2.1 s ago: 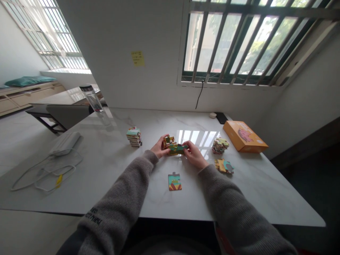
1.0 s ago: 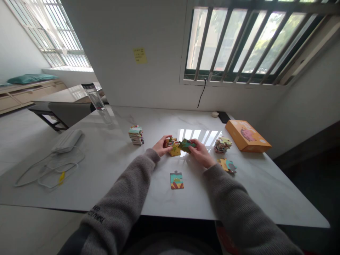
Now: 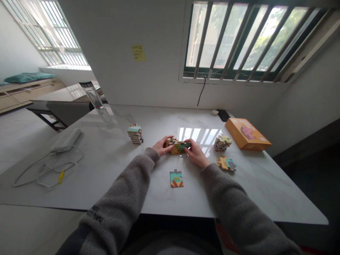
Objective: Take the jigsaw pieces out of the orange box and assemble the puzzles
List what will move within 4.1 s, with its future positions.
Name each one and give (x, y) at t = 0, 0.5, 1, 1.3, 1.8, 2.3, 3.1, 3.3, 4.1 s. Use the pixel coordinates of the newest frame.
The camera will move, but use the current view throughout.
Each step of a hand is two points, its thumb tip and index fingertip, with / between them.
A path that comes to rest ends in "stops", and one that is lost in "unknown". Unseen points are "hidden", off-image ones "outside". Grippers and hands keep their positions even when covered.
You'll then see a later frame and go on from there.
right hand: (184, 148)/(184, 143) (187, 145)/(189, 143) (190, 142)/(190, 138) (190, 149)/(188, 144) (184, 152)/(183, 148) (191, 142)/(194, 139) (187, 146)/(187, 141) (191, 142)/(190, 137) (190, 140)/(190, 138)

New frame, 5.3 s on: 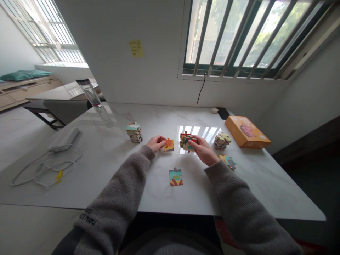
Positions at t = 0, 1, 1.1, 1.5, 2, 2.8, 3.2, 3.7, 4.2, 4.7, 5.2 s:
orange and yellow jigsaw piece: (168, 145) (168, 163) stops
olive green jigsaw piece: hidden hidden hidden hidden hidden hidden (179, 141) (169, 140) (168, 147) hidden hidden
bunch of colorful jigsaw pieces: (186, 142) (180, 147) (178, 148) (185, 145) (178, 146) (177, 146) (180, 143) (188, 141) (184, 144) (178, 145) (177, 145)
left hand: (168, 143)/(166, 143) (169, 146)/(170, 147) (172, 145)/(171, 147) (166, 139)/(162, 140) (171, 142)/(168, 143) (174, 145)/(169, 142) (172, 141)/(170, 138) (169, 139)/(166, 140) (158, 136)/(157, 130) (175, 144)/(173, 141) (172, 143)/(168, 141)
right hand: (187, 141)/(186, 137) (182, 147)/(181, 143) (181, 148)/(180, 144) (188, 143)/(186, 139) (185, 143)/(184, 141) (184, 143)/(184, 141) (188, 141)/(188, 139) (192, 137)/(191, 135) (187, 142)/(186, 139) stops

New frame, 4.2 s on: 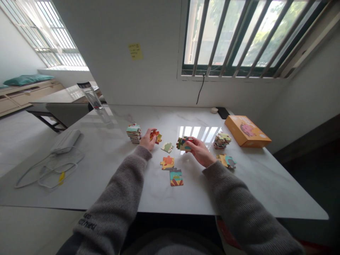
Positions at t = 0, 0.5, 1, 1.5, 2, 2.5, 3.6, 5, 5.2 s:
bunch of colorful jigsaw pieces: (184, 144) (177, 145) (176, 146) (176, 145) (175, 147) (171, 147) (190, 141) hidden (187, 142)
cream, teal and red jigsaw piece: hidden hidden hidden hidden hidden (181, 147) (205, 142) (190, 144) (181, 149)
left hand: (158, 137)/(157, 131) (175, 145)/(172, 142) (172, 144)/(168, 142) (171, 142)/(167, 141) (174, 148)/(171, 145) (172, 146)/(171, 136) (191, 137)/(193, 134) (177, 143)/(174, 145) (178, 144)/(175, 146)
right hand: (187, 142)/(185, 140) (184, 142)/(185, 141) (185, 142)/(186, 141) (185, 142)/(188, 141) (183, 144)/(185, 144) (184, 143)/(185, 142) (207, 137)/(205, 135) (191, 140)/(191, 137) (185, 144)/(185, 144)

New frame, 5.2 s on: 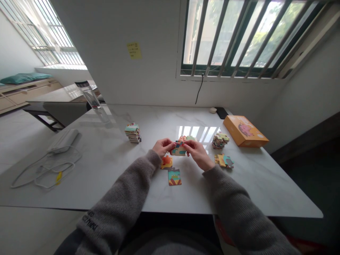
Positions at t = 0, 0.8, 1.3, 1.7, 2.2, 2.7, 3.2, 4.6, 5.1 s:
orange and yellow jigsaw piece: (167, 163) (167, 163) (167, 163) (167, 163) (165, 163) (163, 164) hidden (161, 162) (163, 157)
olive green jigsaw piece: hidden hidden (167, 147) (167, 147) (173, 153) (170, 157) (169, 157) (173, 154) (181, 153)
cream, teal and red jigsaw piece: (180, 149) (181, 147) (190, 139) (187, 140) (187, 140) (188, 140) (185, 140) (185, 135) (185, 135)
left hand: (176, 143)/(173, 146) (171, 138)/(173, 143) (163, 150)/(167, 142) (167, 151)/(169, 146) (177, 168)/(178, 155) (169, 166)/(174, 159) (170, 166)/(172, 155) (158, 169)/(162, 157) (162, 161)/(164, 152)
right hand: (183, 144)/(183, 144) (186, 142)/(184, 142) (193, 134)/(192, 133) (193, 135)/(192, 132) (188, 143)/(189, 136) (187, 149)/(187, 136) (186, 148)/(186, 136) (172, 158)/(175, 151) (179, 156)/(182, 149)

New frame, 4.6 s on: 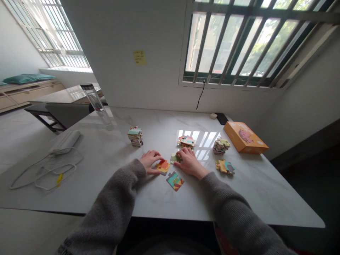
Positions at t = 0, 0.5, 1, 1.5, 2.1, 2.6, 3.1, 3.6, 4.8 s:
teal jigsaw piece with red and yellow stripes: (175, 181) (175, 181) (175, 184) (166, 183) stops
orange and yellow jigsaw piece: (163, 166) (165, 161) (167, 158) (167, 158) (172, 157) (161, 149) (160, 146) stops
olive green jigsaw piece: (176, 159) (183, 158) (184, 159) (187, 163) stops
cream, teal and red jigsaw piece: (186, 140) (186, 140) (186, 140) (187, 140) (188, 141) (179, 153) (172, 157) (174, 158) (176, 158)
left hand: (159, 173)/(164, 161) (164, 165)/(165, 156) (177, 189)/(181, 180) (164, 169)/(164, 158) (173, 162)/(174, 153) (161, 153)/(163, 148) (161, 153)/(160, 150) (172, 163)/(172, 156) (173, 164)/(176, 154)
right hand: (174, 163)/(176, 155) (181, 161)/(184, 153) (186, 157)/(185, 153) (191, 144)/(189, 140) (187, 146)/(189, 140) (177, 159)/(178, 149) (174, 162)/(173, 156) (185, 151)/(183, 147) (188, 145)/(187, 146)

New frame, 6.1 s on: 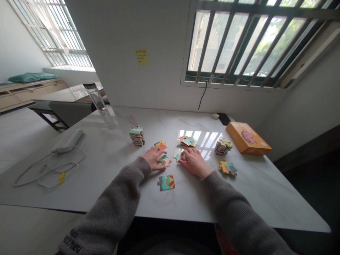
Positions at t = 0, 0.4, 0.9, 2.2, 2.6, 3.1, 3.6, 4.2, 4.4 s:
left hand: (164, 166)/(166, 154) (164, 163)/(169, 155) (165, 163)/(168, 156) (169, 163)/(170, 160) (160, 190)/(168, 179) (162, 195)/(168, 181) (157, 153)/(158, 146) (160, 147)/(158, 142) (161, 142)/(158, 143)
right hand: (179, 160)/(182, 157) (184, 165)/(179, 156) (180, 164)/(176, 155) (177, 163)/(175, 162) (178, 165)/(175, 161) (178, 164)/(175, 161) (178, 164)/(174, 160) (178, 164)/(174, 160) (177, 162)/(174, 153)

